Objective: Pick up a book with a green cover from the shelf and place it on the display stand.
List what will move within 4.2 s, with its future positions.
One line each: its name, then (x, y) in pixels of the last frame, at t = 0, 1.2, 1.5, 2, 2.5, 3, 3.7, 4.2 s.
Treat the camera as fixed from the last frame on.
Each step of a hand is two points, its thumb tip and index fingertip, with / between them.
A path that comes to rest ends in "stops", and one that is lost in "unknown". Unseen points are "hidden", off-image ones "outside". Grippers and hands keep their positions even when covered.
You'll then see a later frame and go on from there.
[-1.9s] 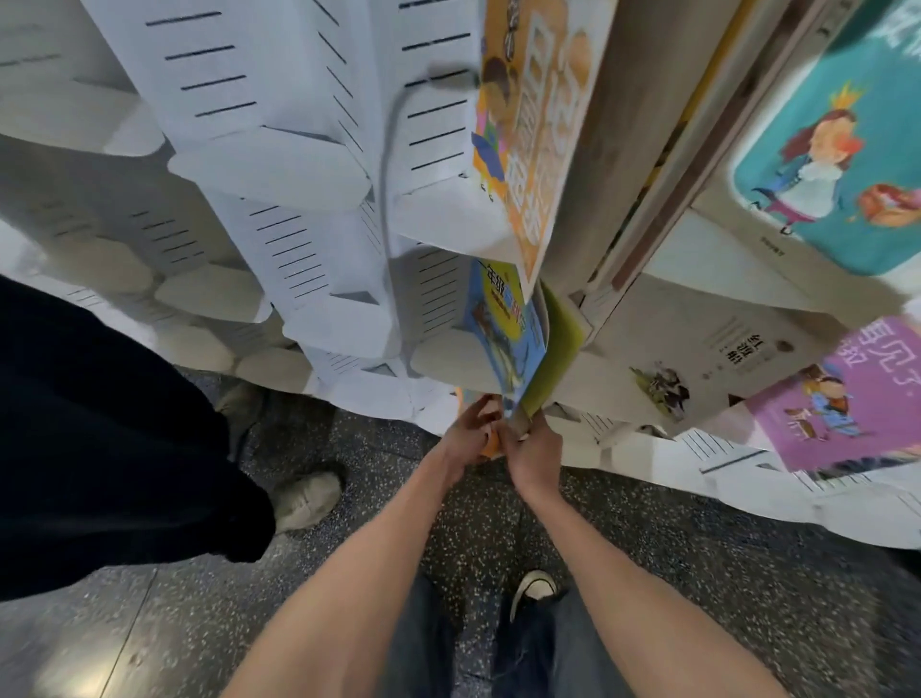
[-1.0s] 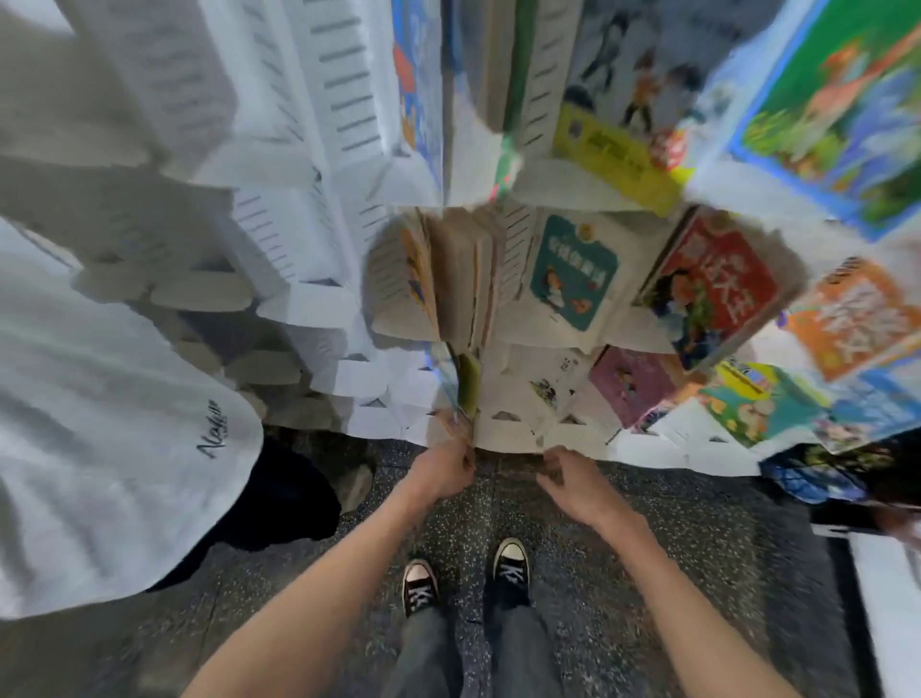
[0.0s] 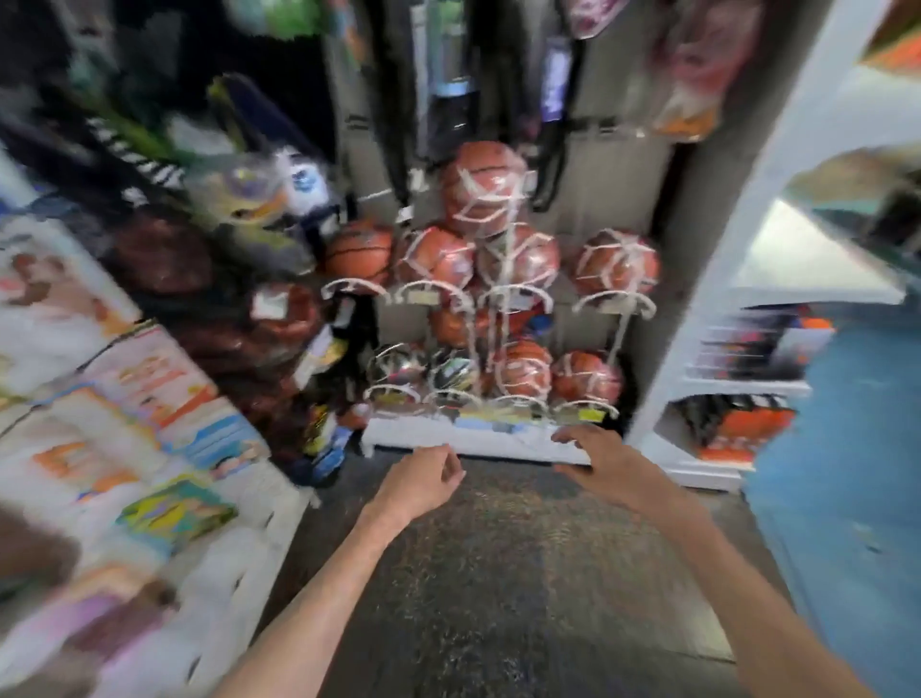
green-covered book bundle: hidden hidden hidden (785, 144) (785, 144) (785, 144) (789, 140) (799, 158)
left hand: (463, 471)/(458, 473) outside outside outside (892, 167)/(882, 171) (816, 166)/(813, 170) (806, 146)/(794, 156) (825, 153)/(810, 165)
right hand: (557, 468)/(556, 442) outside outside outside outside (840, 145)/(824, 136) (847, 127)/(811, 133) (836, 133)/(815, 150)

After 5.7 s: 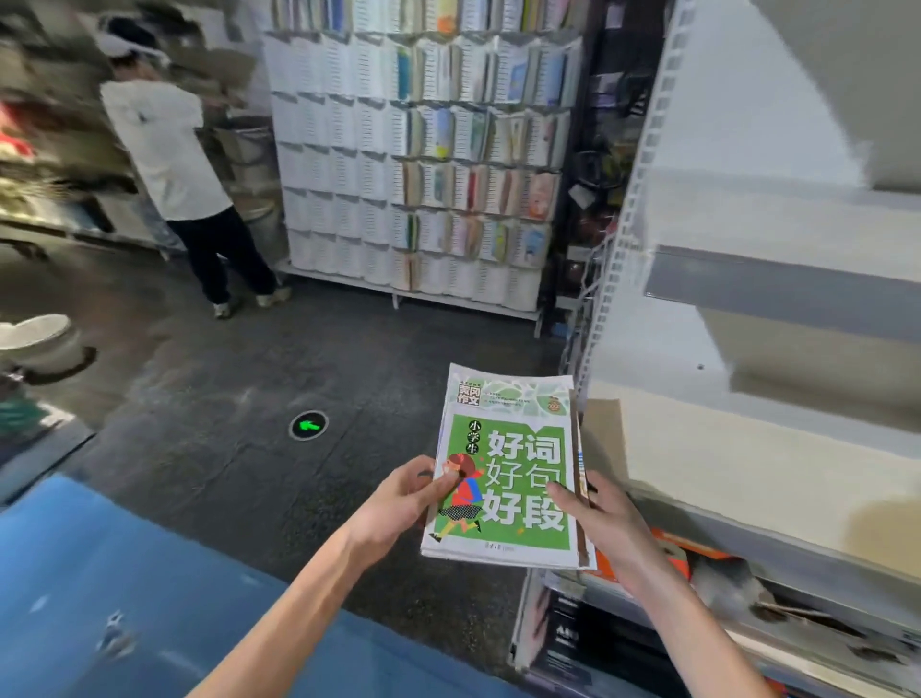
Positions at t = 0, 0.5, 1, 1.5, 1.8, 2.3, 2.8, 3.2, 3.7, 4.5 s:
green-covered book bundle: (505, 469) (395, 384) (375, 293) (365, 238) (380, 221) (399, 196) (404, 192) (412, 208) (426, 255) (433, 262)
left hand: (457, 475)/(454, 484) (351, 385)/(351, 405) (342, 282)/(341, 299) (339, 225)/(340, 244) (359, 217)/(362, 223) (382, 191)/(385, 195) (394, 191)/(395, 191) (405, 210)/(411, 208) (422, 256)/(423, 261) (431, 262)/(435, 261)
right hand: (544, 481)/(554, 468) (413, 379)/(433, 383) (394, 288)/(398, 296) (374, 230)/(383, 238) (389, 222)/(394, 216) (410, 185)/(416, 189) (413, 181)/(420, 182) (415, 201)/(425, 203) (430, 248)/(434, 250) (435, 257)/(440, 259)

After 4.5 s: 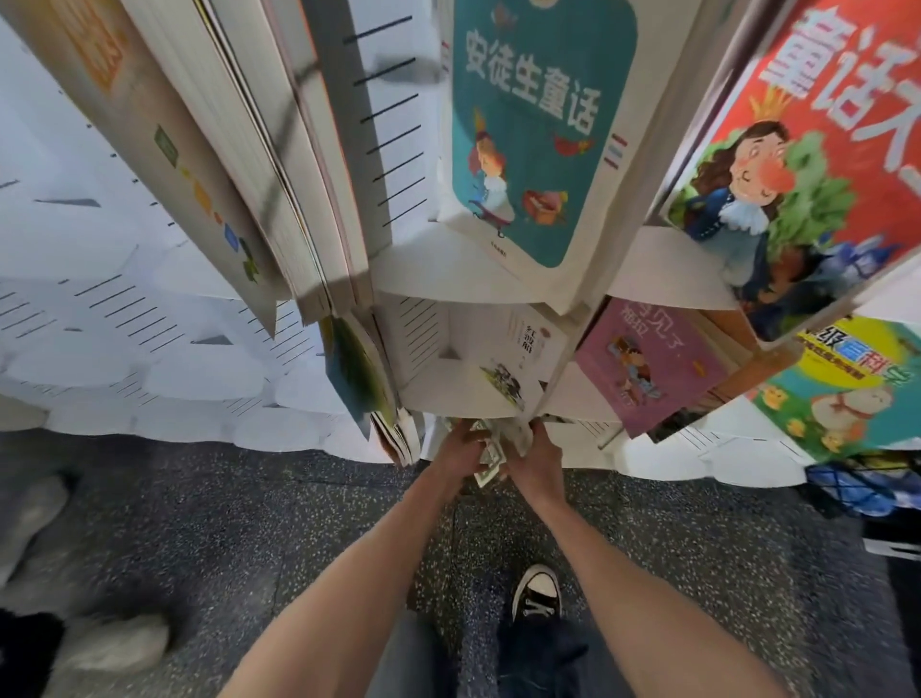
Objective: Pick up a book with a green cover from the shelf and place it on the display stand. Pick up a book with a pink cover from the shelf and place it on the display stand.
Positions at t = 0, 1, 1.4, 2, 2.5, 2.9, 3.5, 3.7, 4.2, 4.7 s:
left hand: (481, 449)/(484, 415) (550, 489)/(536, 486) outside/(904, 678) unknown
right hand: (499, 440)/(515, 426) (678, 544)/(695, 503) outside unknown

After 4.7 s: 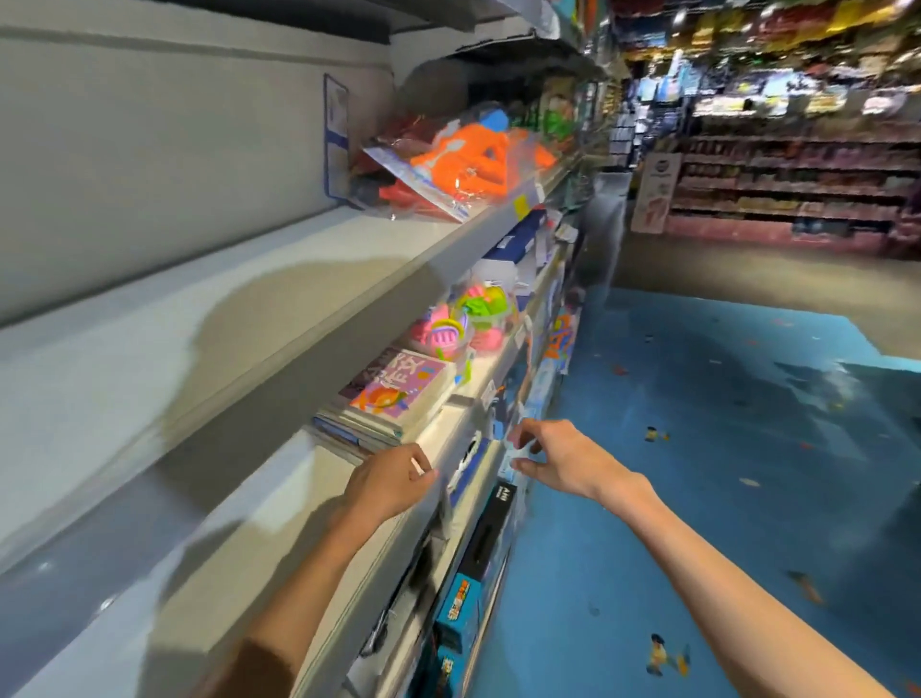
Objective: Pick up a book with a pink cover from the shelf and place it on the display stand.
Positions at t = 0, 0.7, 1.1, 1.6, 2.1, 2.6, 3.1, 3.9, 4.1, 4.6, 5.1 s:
pink-covered book bundle: (396, 387) (396, 387) (388, 384) (407, 413) (412, 486) outside outside hidden hidden hidden hidden
left hand: (436, 471)/(428, 472) (371, 444)/(373, 440) (380, 428)/(392, 435) (417, 439)/(414, 454) (413, 501)/(394, 495) outside unknown
right hand: (516, 466)/(521, 450) (438, 371)/(445, 377) (433, 380)/(439, 384) (447, 403)/(470, 409) (447, 465)/(438, 467) (350, 693)/(336, 677) outside unknown

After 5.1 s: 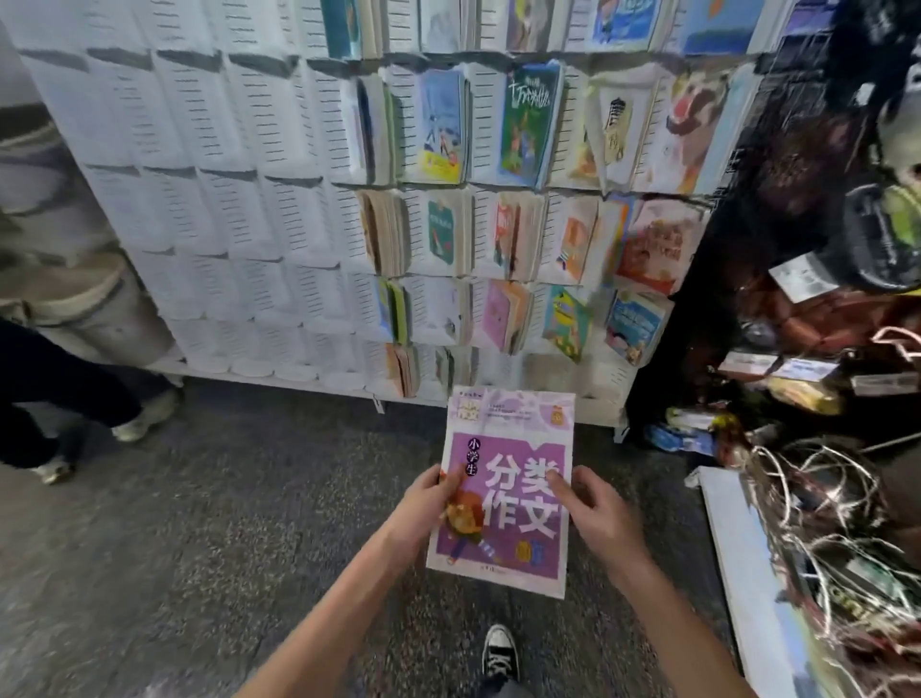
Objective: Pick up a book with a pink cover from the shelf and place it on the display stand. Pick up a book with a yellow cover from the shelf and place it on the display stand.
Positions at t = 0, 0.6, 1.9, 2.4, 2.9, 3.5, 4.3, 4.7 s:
pink-covered book bundle: (504, 491) (481, 351) (496, 364) (507, 365) (502, 310) hidden hidden hidden
left hand: (468, 464)/(469, 475) (462, 335)/(463, 330) (504, 367)/(501, 363) (502, 370)/(503, 364) (527, 317)/(526, 323) (682, 367)/(675, 369) unknown
right hand: (551, 480)/(549, 490) (506, 338)/(512, 335) (502, 360)/(506, 366) (513, 374)/(525, 374) (560, 329)/(563, 328) (733, 416)/(753, 417) unknown

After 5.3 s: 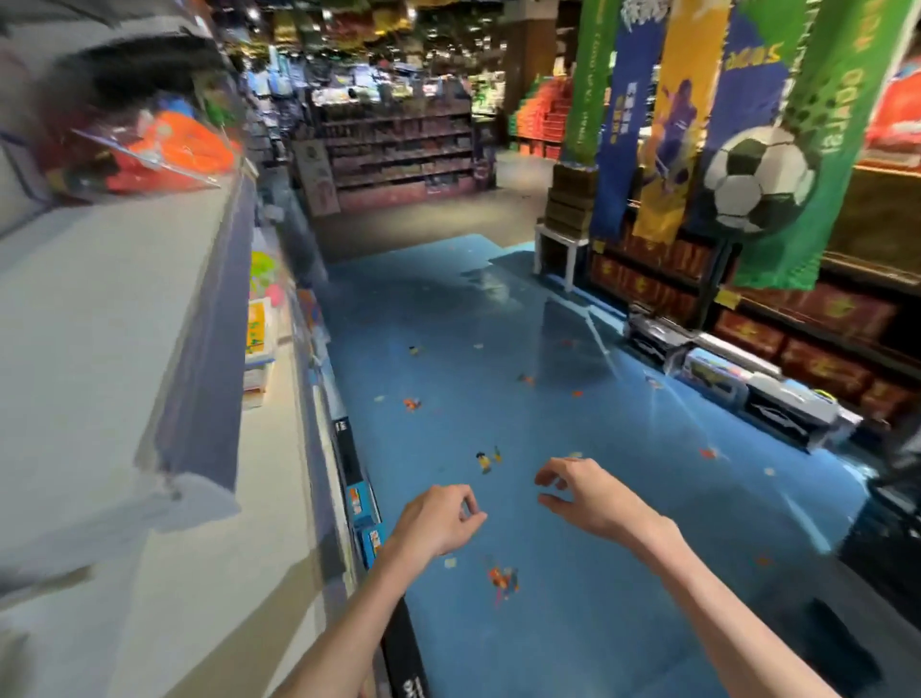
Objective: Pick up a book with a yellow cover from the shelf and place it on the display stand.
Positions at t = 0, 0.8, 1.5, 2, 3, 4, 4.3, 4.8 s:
yellow-covered book bundle: (258, 330) (258, 330) (258, 330) (261, 327) (324, 361) outside outside hidden
left hand: (484, 513)/(474, 515) (355, 352)/(350, 359) (261, 326)/(270, 355) (291, 352)/(293, 359) (345, 369)/(315, 382) outside outside unknown
right hand: (543, 500)/(541, 485) (375, 330)/(374, 326) (260, 293)/(257, 311) (297, 316)/(295, 318) (319, 339)/(306, 348) outside outside unknown

